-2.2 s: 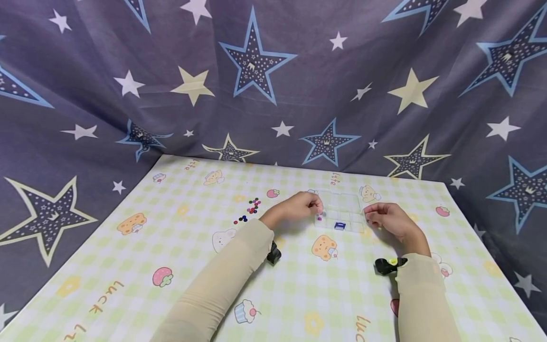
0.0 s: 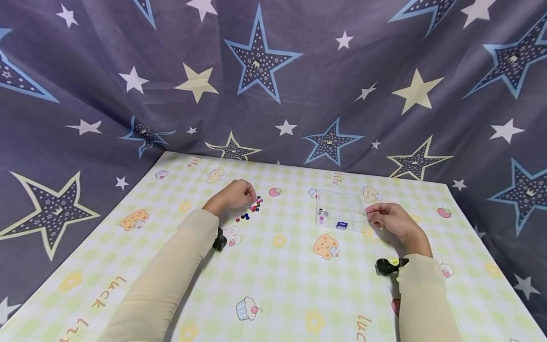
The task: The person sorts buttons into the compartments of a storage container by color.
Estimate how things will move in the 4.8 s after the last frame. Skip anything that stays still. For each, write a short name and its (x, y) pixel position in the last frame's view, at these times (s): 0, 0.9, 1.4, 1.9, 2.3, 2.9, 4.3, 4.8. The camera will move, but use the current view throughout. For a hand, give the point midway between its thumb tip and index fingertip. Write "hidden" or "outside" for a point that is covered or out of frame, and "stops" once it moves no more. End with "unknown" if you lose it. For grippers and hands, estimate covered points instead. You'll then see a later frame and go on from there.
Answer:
pink button: (258, 201) (258, 201) (258, 200) (267, 195) (287, 198) (309, 204) (325, 219) (325, 219)
left hand: (246, 199) (249, 201) (248, 198) (259, 193) (278, 197) (300, 202) (296, 204) (269, 196)

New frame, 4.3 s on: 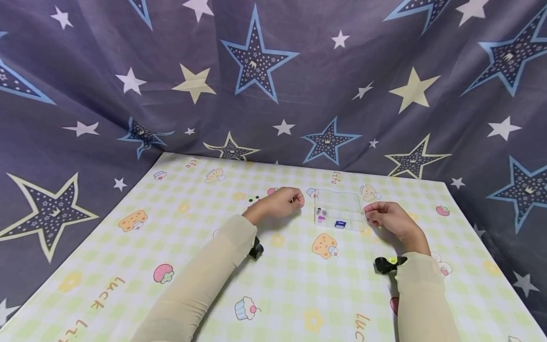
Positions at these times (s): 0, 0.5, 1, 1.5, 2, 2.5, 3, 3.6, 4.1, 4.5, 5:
pink button: (260, 200) (260, 200) (260, 200) (259, 201) (261, 202) (261, 201) (273, 200) (297, 204) (316, 210) (323, 213) (325, 212)
left hand: (294, 204) (267, 195) (247, 197) (251, 200) (255, 201) (254, 197) (263, 198) (289, 201) (305, 207) (313, 210) (308, 209)

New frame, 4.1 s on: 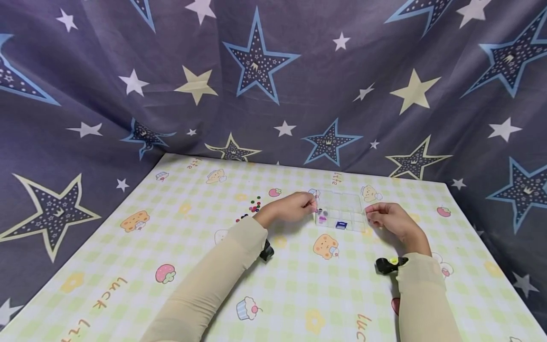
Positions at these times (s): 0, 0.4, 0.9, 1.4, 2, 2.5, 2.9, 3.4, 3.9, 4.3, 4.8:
pink button: (252, 208) (252, 208) (252, 208) (252, 208) (252, 208) (252, 208) (252, 207) (252, 206) (267, 200) (289, 202) (307, 205)
left hand: (306, 208) (314, 210) (309, 210) (276, 204) (242, 204) (244, 208) (245, 208) (245, 208) (261, 199) (281, 200) (298, 203)

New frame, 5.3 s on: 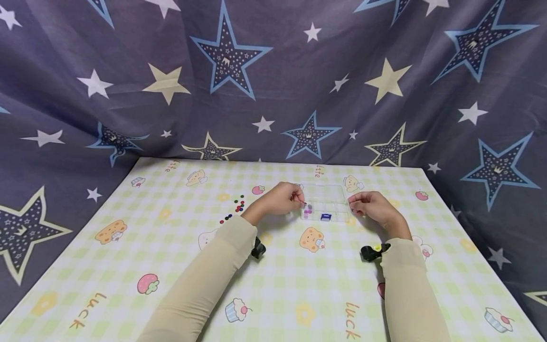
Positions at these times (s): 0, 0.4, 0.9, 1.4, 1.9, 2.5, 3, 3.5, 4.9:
red button: (221, 221) (221, 221) (221, 221) (221, 221) (221, 221) (221, 221) (220, 221) (240, 210) (315, 204)
left hand: (294, 204) (294, 203) (264, 197) (233, 203) (213, 215) (214, 221) (213, 222) (232, 213) (306, 204)

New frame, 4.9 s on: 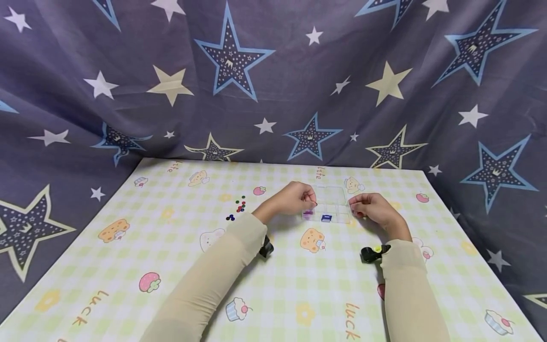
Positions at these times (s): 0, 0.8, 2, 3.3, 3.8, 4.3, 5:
dark blue button: (228, 219) (228, 219) (227, 218) (260, 200) (292, 196) (306, 201) (305, 205)
left hand: (307, 204) (306, 203) (218, 215) (252, 200) (282, 196) (296, 201) (283, 195)

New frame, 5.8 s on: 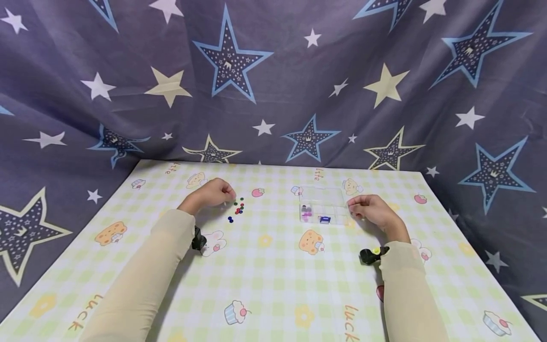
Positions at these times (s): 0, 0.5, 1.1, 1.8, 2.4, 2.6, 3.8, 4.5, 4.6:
dark green button: (235, 203) (235, 203) (235, 203) (242, 197) (273, 196) (283, 197) (319, 203) (318, 210) (318, 210)
left hand: (227, 197) (227, 202) (228, 204) (234, 199) (265, 196) (275, 198) (310, 202) (275, 193) (265, 192)

